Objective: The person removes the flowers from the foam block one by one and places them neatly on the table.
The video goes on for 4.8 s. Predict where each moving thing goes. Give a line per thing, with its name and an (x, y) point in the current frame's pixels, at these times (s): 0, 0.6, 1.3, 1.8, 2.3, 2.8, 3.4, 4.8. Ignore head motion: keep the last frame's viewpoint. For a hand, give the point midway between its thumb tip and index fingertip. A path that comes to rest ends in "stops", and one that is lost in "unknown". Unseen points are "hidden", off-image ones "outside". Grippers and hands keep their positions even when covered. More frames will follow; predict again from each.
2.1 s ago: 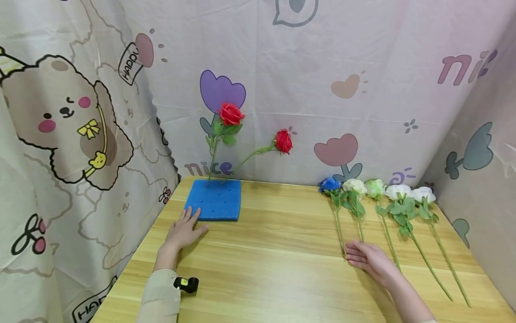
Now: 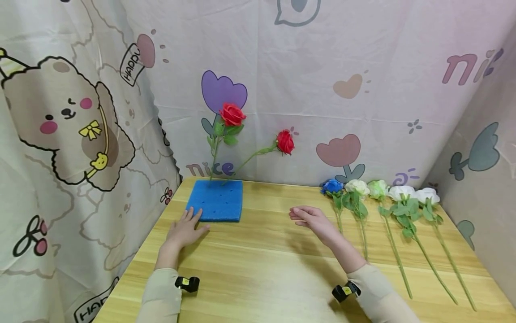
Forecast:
red rose with small leaves: (264, 150) (264, 150) (264, 150) (264, 150) (264, 150) (264, 150) (260, 156) (270, 165)
right hand: (289, 211) (258, 200) (231, 191) (221, 184) (220, 181) (221, 179) (222, 179) (224, 187)

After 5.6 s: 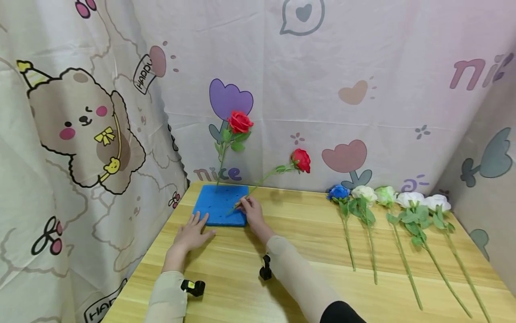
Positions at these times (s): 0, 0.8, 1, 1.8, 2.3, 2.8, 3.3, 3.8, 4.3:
red rose with small leaves: (274, 171) (278, 177) (280, 178) (291, 186) (298, 192) (307, 206) (315, 216) stops
right hand: (235, 201) (243, 212) (246, 215) (266, 228) (286, 234) (298, 245) (310, 252) (316, 255) (321, 254)

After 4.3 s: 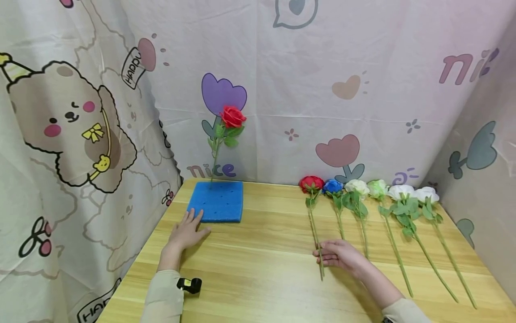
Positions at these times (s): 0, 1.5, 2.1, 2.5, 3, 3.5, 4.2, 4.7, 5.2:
right hand: (316, 247) (298, 221) (265, 209) (248, 203) (226, 197) (218, 190) (206, 187) stops

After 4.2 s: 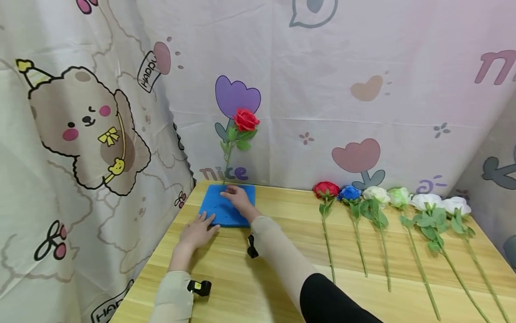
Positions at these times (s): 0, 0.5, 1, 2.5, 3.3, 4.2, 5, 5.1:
red rose with large leaves: (230, 152) (230, 152) (231, 154) (254, 160) (269, 165) (280, 175) (287, 178) (288, 179)
right hand: (218, 190) (215, 188) (216, 187) (222, 187) (226, 194) (236, 206) (244, 216) (246, 218)

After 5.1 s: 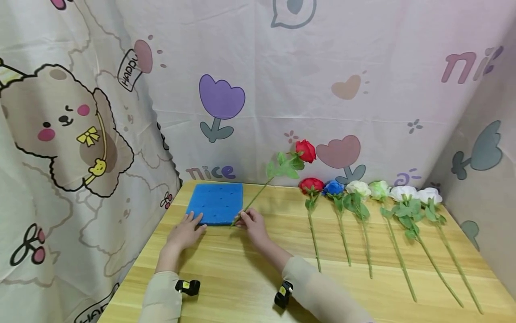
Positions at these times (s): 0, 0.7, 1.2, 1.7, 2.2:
red rose with large leaves: (274, 176) (278, 187) (280, 198) (282, 206) hidden
right hand: (233, 215) (250, 234) (261, 246) (266, 252) unknown

